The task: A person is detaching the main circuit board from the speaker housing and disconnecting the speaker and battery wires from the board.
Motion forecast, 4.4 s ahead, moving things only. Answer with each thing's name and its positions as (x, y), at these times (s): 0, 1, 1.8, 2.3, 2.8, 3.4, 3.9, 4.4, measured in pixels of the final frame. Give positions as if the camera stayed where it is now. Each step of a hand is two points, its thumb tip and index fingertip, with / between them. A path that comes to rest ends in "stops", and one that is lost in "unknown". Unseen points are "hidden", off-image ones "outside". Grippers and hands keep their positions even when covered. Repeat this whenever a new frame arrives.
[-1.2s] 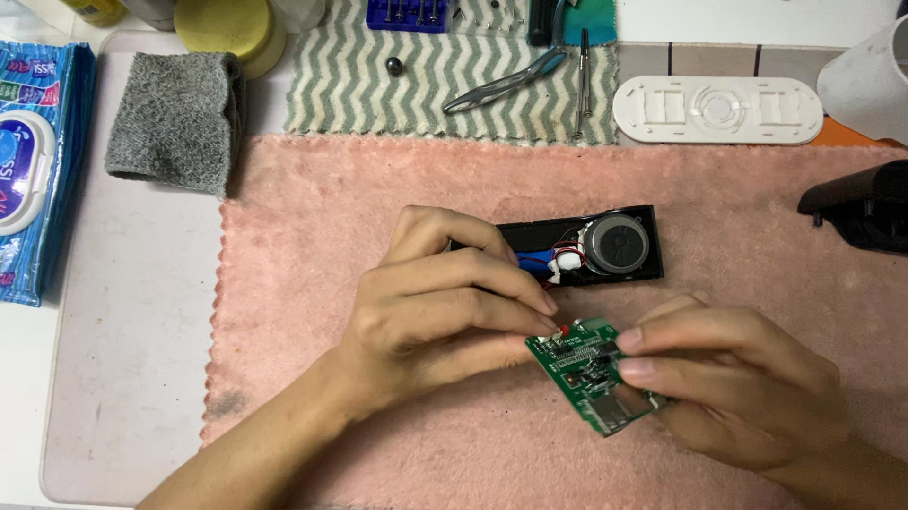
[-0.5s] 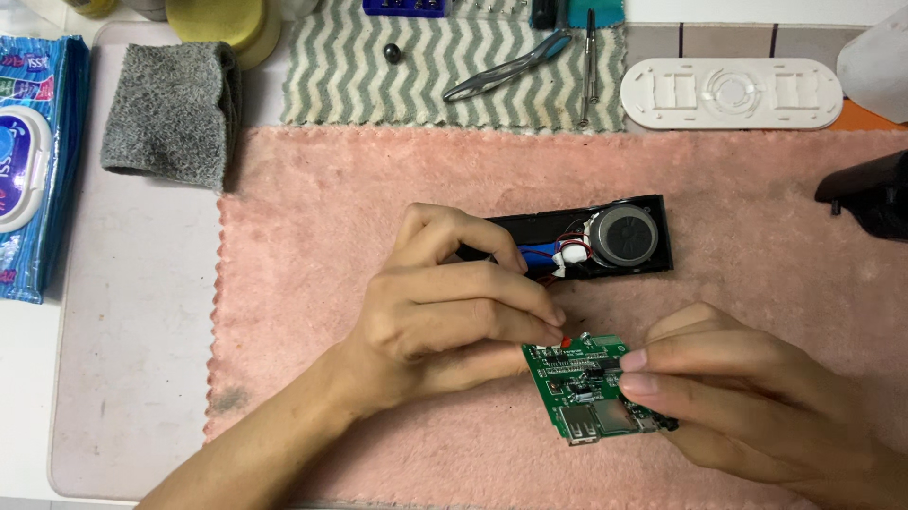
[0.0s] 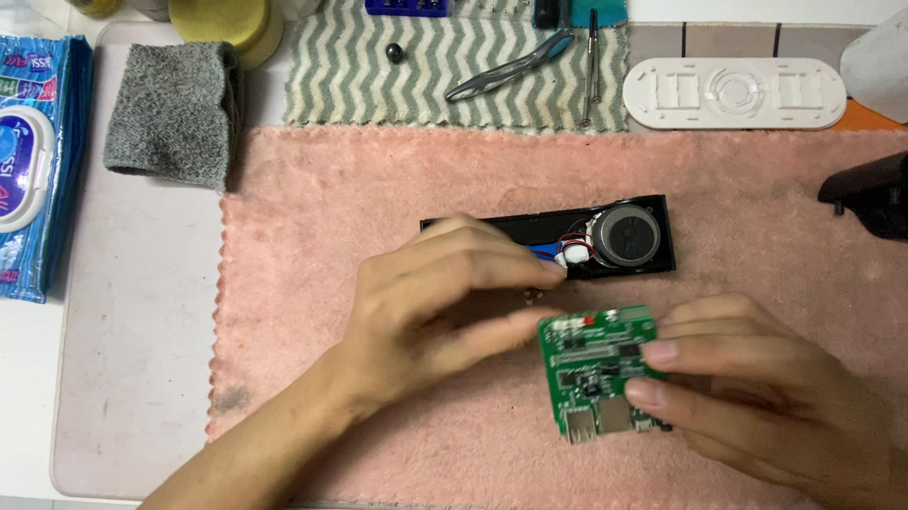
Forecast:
green circuit board: (602, 374) (603, 336) (601, 346) (601, 345) (592, 350) (598, 361) (597, 378) (589, 368)
left hand: (552, 328)/(552, 286) (583, 357)/(592, 329) (576, 358)/(591, 332) (573, 348)/(591, 330) (586, 354)/(602, 321) (590, 359)/(632, 318) (595, 378)/(629, 329) (581, 360)/(612, 323)
right hand: (660, 431)/(645, 359) (634, 348)/(639, 339) (631, 347)/(638, 331) (634, 345)/(638, 332) (609, 340)/(607, 317) (613, 347)/(611, 325) (605, 362)/(616, 338) (638, 372)/(632, 360)

